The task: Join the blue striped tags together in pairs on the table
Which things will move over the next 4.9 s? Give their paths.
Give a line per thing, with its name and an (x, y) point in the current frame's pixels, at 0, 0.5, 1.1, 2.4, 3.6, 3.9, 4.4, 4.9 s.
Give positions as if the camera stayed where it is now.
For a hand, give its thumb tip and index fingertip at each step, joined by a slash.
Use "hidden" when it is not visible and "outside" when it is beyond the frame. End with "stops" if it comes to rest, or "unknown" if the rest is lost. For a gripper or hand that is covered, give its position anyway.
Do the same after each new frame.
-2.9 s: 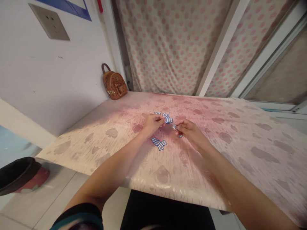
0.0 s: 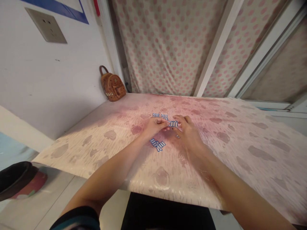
stack of blue striped tags: (173, 123) (173, 122) (165, 117) (172, 124) (173, 124) (172, 122) (165, 118) (166, 118)
blue striped tag: (163, 144) (163, 144) (162, 143) (175, 125) (175, 124) (173, 122) hidden hidden
blue striped tag: hidden hidden hidden hidden hidden hidden (159, 149) (168, 148)
left hand: (171, 123)/(170, 124) (171, 122)/(170, 123) (160, 116)/(161, 117) (169, 123)/(168, 124) (171, 122)/(170, 124) (170, 121)/(169, 123) (161, 117)/(162, 117) (162, 118)/(162, 118)
right hand: (176, 128)/(173, 118) (174, 125)/(174, 123) (164, 145)/(160, 143) (177, 125)/(178, 130) (175, 128)/(172, 122) (176, 126)/(175, 121) (164, 145)/(155, 150) (174, 143)/(170, 142)

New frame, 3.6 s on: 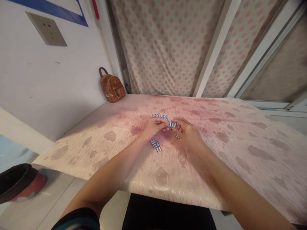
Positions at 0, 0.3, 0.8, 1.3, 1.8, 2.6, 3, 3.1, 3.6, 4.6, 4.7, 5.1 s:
stack of blue striped tags: (172, 125) (171, 123) (164, 118) (164, 119) (152, 108) (168, 121) (172, 121) (173, 121) (173, 122) (164, 118) stops
blue striped tag: hidden hidden hidden (171, 143) (172, 143) (174, 123) (176, 121) (175, 122) (174, 122) hidden hidden hidden
blue striped tag: hidden hidden (158, 150) (167, 149) (168, 148) (168, 148) (168, 148) (168, 148) (168, 148) (168, 147) (169, 147) (171, 147)
left hand: (170, 123)/(169, 125) (169, 121)/(168, 123) (160, 117)/(161, 118) (161, 118)/(162, 119) (149, 108)/(149, 109) (164, 120)/(165, 120) (169, 120)/(169, 122) (169, 120)/(169, 121) (170, 121)/(170, 123) (161, 118)/(162, 119) stops
right hand: (175, 129)/(171, 123) (176, 127)/(174, 121) (163, 145)/(155, 151) (173, 144)/(170, 142) (173, 146)/(172, 141) (177, 124)/(179, 126) (176, 123)/(180, 125) (176, 123)/(179, 126) (176, 125)/(178, 127) (170, 149)/(169, 146) (170, 149)/(170, 148) (184, 133)/(181, 133)

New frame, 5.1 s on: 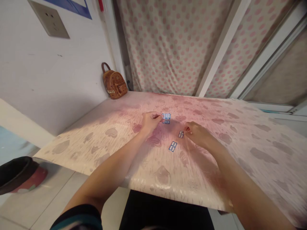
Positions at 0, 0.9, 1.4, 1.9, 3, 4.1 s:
stack of blue striped tags: (166, 116) (173, 126) (157, 122) (158, 121) (156, 123) hidden
blue striped tag: (181, 134) (181, 134) (181, 134) hidden (184, 121) (180, 120)
blue striped tag: (173, 146) (173, 146) (173, 146) (173, 146) (172, 146) (173, 121)
left hand: (163, 116)/(164, 117) (170, 124)/(169, 125) (153, 123)/(152, 124) (157, 125)/(157, 123) (175, 148)/(176, 143) (171, 119)/(170, 119)
right hand: (186, 133)/(183, 132) (177, 126)/(176, 128) (182, 123)/(181, 123) unknown

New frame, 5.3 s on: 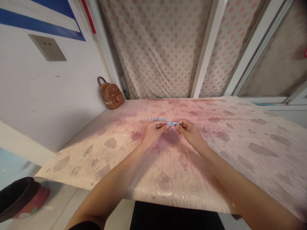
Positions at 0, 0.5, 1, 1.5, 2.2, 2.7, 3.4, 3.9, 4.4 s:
blue striped tag: (174, 124) (173, 124) (173, 124) (172, 124) (157, 124) (163, 130) hidden hidden hidden
blue striped tag: (171, 124) (172, 124) (172, 124) (171, 124) (157, 124) (163, 130) hidden hidden hidden
pile of blue striped tags: (159, 120) (159, 120) (159, 120) (159, 120) (159, 120) (159, 120) (165, 125) (162, 137) (164, 136)
left hand: (171, 125)/(170, 124) (170, 125)/(169, 126) (170, 125)/(168, 126) (169, 123)/(167, 125) (156, 124)/(154, 125) (160, 129)/(158, 128) (168, 122)/(164, 117) (158, 140)/(156, 131) (172, 131)/(168, 122)

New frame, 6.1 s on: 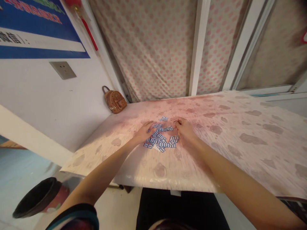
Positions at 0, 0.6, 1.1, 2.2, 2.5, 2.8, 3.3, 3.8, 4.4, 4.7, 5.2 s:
pile of blue striped tags: (161, 136) (161, 136) (162, 135) (166, 136) (166, 138) (168, 139) (171, 138) (166, 135) stops
left hand: (157, 129)/(158, 124) (158, 150)/(156, 147) (155, 145)/(155, 146) (167, 134)/(162, 125) (174, 123)/(170, 118) (170, 137)/(173, 132) (179, 151)/(176, 136) (176, 142)/(173, 132) (175, 139)/(171, 130) (177, 144)/(171, 131) (174, 138)/(171, 129)
right hand: (176, 122)/(173, 123) (175, 122)/(173, 123) (175, 122)/(172, 122) (182, 116)/(179, 118) (182, 116)/(180, 119) (182, 115)/(179, 118) (180, 117)/(179, 120) (179, 117)/(178, 120) stops

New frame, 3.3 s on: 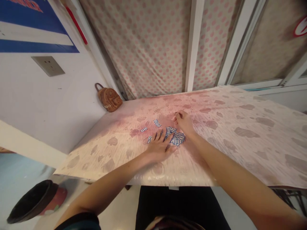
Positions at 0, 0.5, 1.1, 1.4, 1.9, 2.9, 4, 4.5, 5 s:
pile of blue striped tags: (168, 135) (163, 133) (162, 131) (162, 131) (163, 133) (160, 135) stops
blue striped tag: hidden hidden hidden hidden hidden hidden (155, 123) (156, 122) (155, 116)
left hand: (176, 147)/(173, 133) (173, 139)/(169, 129) (172, 136)/(167, 127) (174, 141)/(168, 128) (171, 135)/(168, 126) (154, 123)/(151, 117) (155, 126)/(153, 126) (155, 123)/(152, 122) (154, 118)/(154, 118)
right hand: (176, 113)/(175, 117) (176, 114)/(174, 117) (175, 114)/(173, 117) (175, 115)/(173, 117) (174, 116)/(172, 118) (165, 131)/(166, 120) (165, 121)/(165, 121) (175, 114)/(177, 115) (173, 117)/(171, 118)

